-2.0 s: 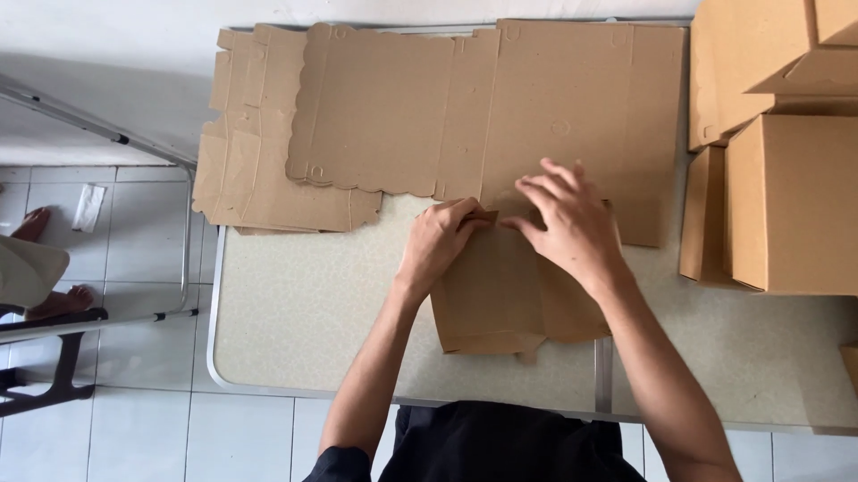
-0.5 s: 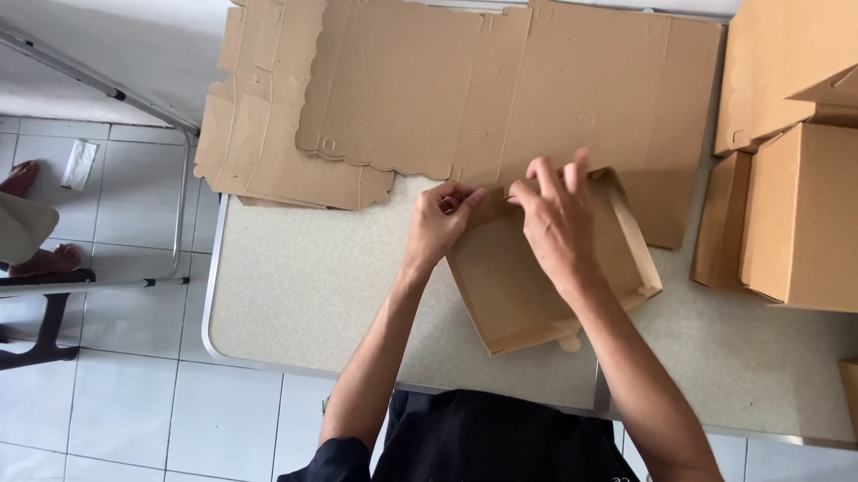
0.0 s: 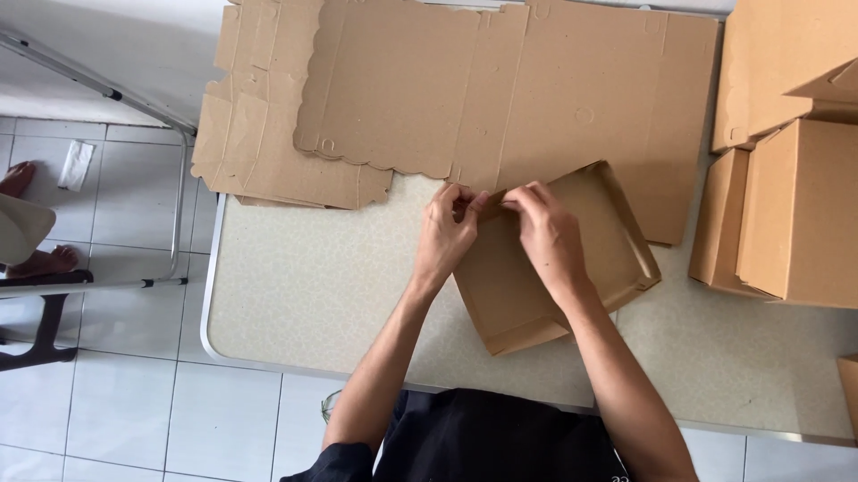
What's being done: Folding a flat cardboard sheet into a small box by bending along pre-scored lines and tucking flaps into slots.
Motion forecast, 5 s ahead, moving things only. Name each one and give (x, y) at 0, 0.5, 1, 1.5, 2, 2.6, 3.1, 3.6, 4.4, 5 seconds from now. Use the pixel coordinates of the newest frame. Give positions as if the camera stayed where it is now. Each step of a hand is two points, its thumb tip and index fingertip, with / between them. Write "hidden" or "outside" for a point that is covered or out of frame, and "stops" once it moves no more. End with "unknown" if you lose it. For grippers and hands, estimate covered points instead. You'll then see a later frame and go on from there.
small brown cardboard clamshell box: (552, 261) (553, 265) (558, 263) (559, 261) (565, 255) (561, 262) (570, 246) (514, 180) (509, 185) (511, 190)
left hand: (487, 194)/(476, 206) (486, 198)/(477, 210) (485, 203)/(483, 210) (499, 205)/(490, 210) (480, 237)/(487, 208) (484, 227)/(488, 210) (478, 220)/(475, 216) (444, 213)/(436, 209) (464, 209)/(466, 195) (478, 202)/(437, 183)
right hand: (509, 203)/(505, 204) (512, 200)/(511, 191) (508, 206)/(492, 197) (511, 216)/(504, 216) (517, 211)/(501, 205) (536, 208)/(503, 193) (529, 227)/(502, 207) (556, 235)/(572, 200) (568, 205)/(576, 176) (581, 212)/(569, 185)

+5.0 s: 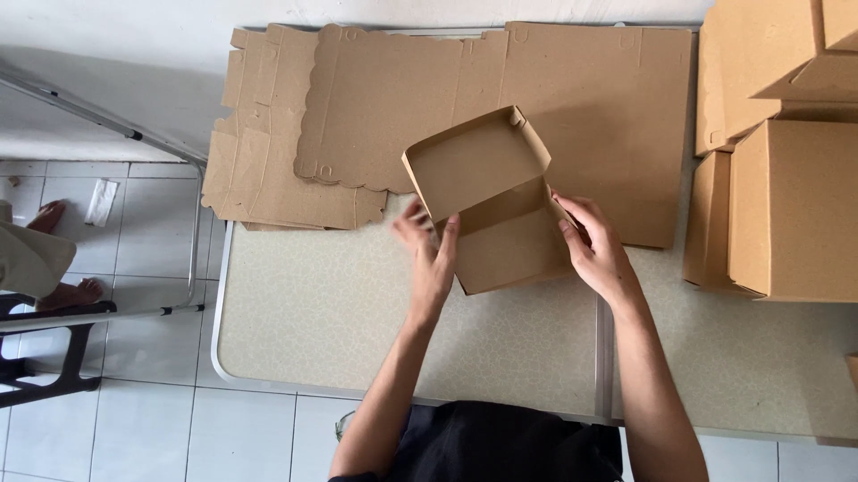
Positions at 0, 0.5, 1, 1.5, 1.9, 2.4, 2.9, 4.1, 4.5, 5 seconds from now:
small brown cardboard clamshell box: (493, 201) (490, 269) (490, 277) (497, 287) (512, 284) (559, 266) (561, 257) (554, 218) (534, 186) (540, 172)
left hand: (461, 214)/(424, 199) (509, 234)/(510, 209) (489, 213)/(498, 223) (510, 227)/(524, 208) (500, 221)/(505, 209) (494, 230)/(495, 217) (491, 233)/(484, 173) (472, 239)/(472, 231) (491, 239)/(474, 235) (491, 238)/(487, 248)
right hand: (564, 218)/(550, 194) (541, 224)/(528, 206) (548, 222)/(547, 211) (533, 228)/(528, 214) (534, 256)/(533, 239) (499, 262)/(499, 211) (512, 257)/(499, 229) (478, 281)/(477, 230) (516, 250)/(511, 238) (521, 249)/(511, 246)

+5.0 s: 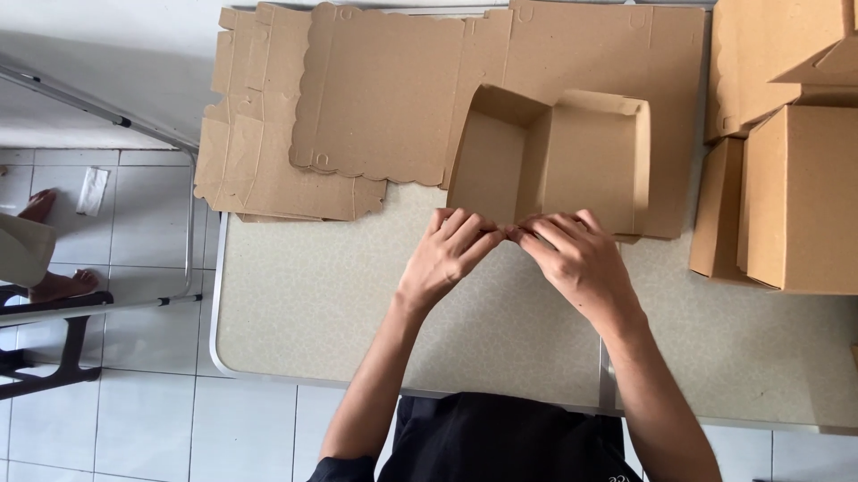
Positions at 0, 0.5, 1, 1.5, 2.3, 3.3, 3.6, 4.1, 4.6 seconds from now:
small brown cardboard clamshell box: (547, 163) (568, 173) (576, 170) (575, 176) (574, 174) (575, 175) (583, 173) stops
left hand: (495, 232)/(492, 242) (494, 230)/(487, 242) (495, 226)/(490, 240) (482, 225)/(483, 230) (496, 230)/(491, 233) (500, 218)/(508, 231) (504, 219)/(515, 231) (514, 223)/(517, 236) (523, 220)/(518, 232)
right hand: (526, 243)/(515, 240) (535, 244)/(526, 246) (532, 242)/(529, 240) (530, 244)/(525, 243) (528, 240)/(527, 238) (534, 249)/(537, 251) (535, 243)/(537, 242) (538, 239)/(532, 243) (540, 245)/(541, 247)

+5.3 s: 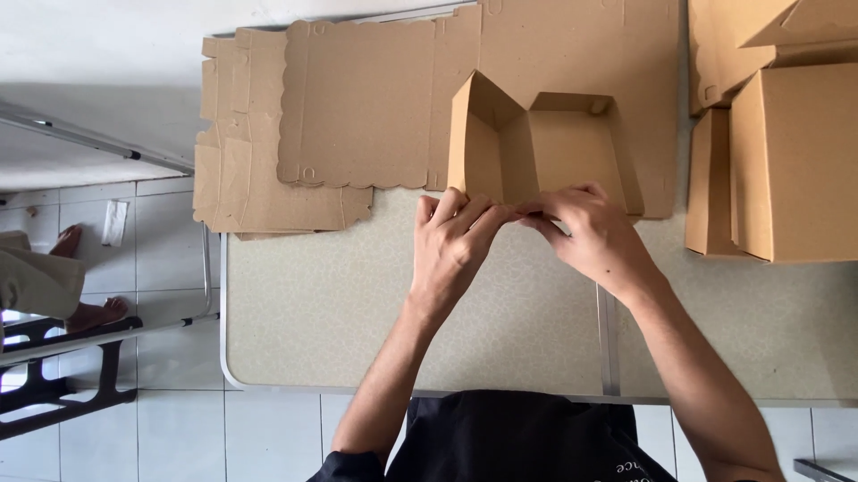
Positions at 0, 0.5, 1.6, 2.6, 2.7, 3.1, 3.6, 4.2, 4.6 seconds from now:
left hand: (508, 210)/(507, 222) (493, 231)/(487, 232) (499, 229)/(496, 228) (497, 228)/(491, 224) (498, 231)/(494, 226) (500, 224)/(497, 227) (515, 228)/(497, 224) (501, 232)/(495, 224) (475, 227)/(428, 215)
right hand: (523, 221)/(521, 213) (520, 228)/(518, 228) (530, 224)/(522, 228) (526, 232)/(530, 231) (526, 233)/(533, 232) (520, 234)/(525, 233) (522, 228)/(521, 231) (521, 228)/(522, 222) (505, 229)/(493, 219)

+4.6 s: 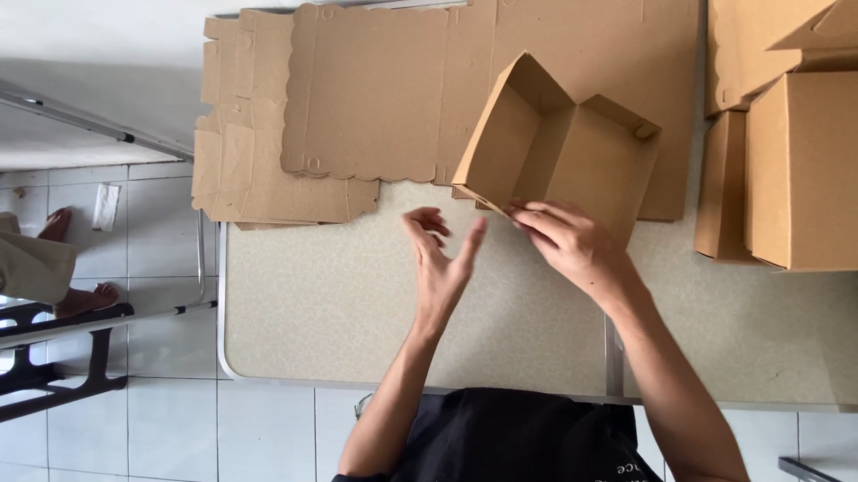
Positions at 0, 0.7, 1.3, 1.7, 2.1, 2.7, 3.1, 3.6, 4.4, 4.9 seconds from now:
small brown cardboard clamshell box: (556, 155) (558, 174) (576, 204) (580, 205) (572, 204) (579, 199) (583, 198) (567, 190) (534, 132) (518, 126)
left hand: (488, 225)/(439, 211) (474, 227)/(474, 217) (492, 231)/(486, 224) (495, 229)/(490, 227) (488, 221)/(487, 213) (504, 219)/(497, 221) (500, 216)/(501, 223) (500, 214)/(498, 217) (484, 229)/(456, 183) (489, 227)/(481, 232)
right hand: (519, 228)/(508, 217) (499, 230)/(487, 225) (518, 218)/(502, 206) (518, 218)/(500, 209) (495, 221)/(495, 206) (493, 222)/(511, 214) (508, 212)/(517, 217) (510, 209)/(514, 196) (536, 217)/(519, 210) (533, 202)/(535, 216)

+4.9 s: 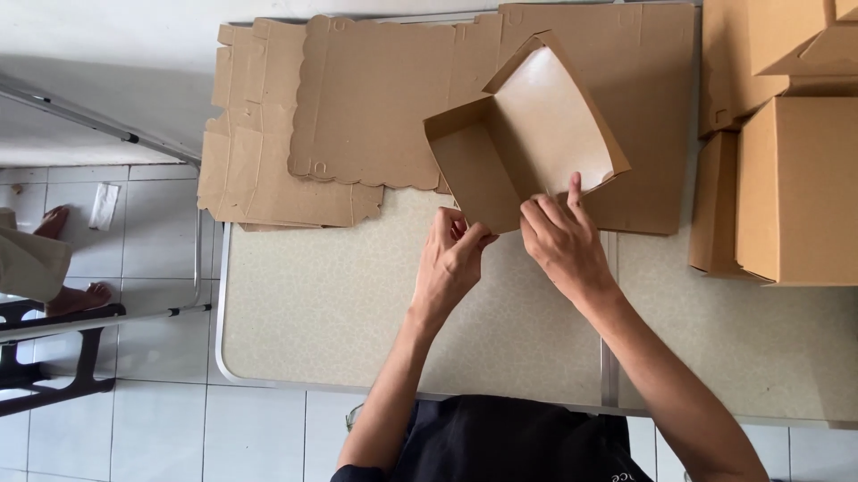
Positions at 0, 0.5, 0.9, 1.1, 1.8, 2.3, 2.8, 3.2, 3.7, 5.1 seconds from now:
small brown cardboard clamshell box: (523, 138) (499, 136) (490, 143) (472, 164) (497, 181) (503, 178) (505, 185) (509, 195) (508, 196) (513, 184)
left hand: (492, 234)/(484, 238) (488, 226)/(484, 228) (522, 217)/(514, 231) (507, 222)/(500, 237) (396, 159)/(402, 144) (415, 172)/(430, 157) (438, 187)/(427, 150) (462, 251)/(444, 194) (445, 231)/(439, 202) (569, 227)/(563, 182)
right hand: (535, 212)/(536, 225) (553, 218)/(583, 192) (528, 224)/(538, 188) (523, 225)/(525, 183) (584, 181)/(565, 146) (568, 175)/(577, 178) (586, 188)/(579, 143) (585, 197)/(593, 169) (578, 207)/(590, 172) (587, 200)/(579, 202)

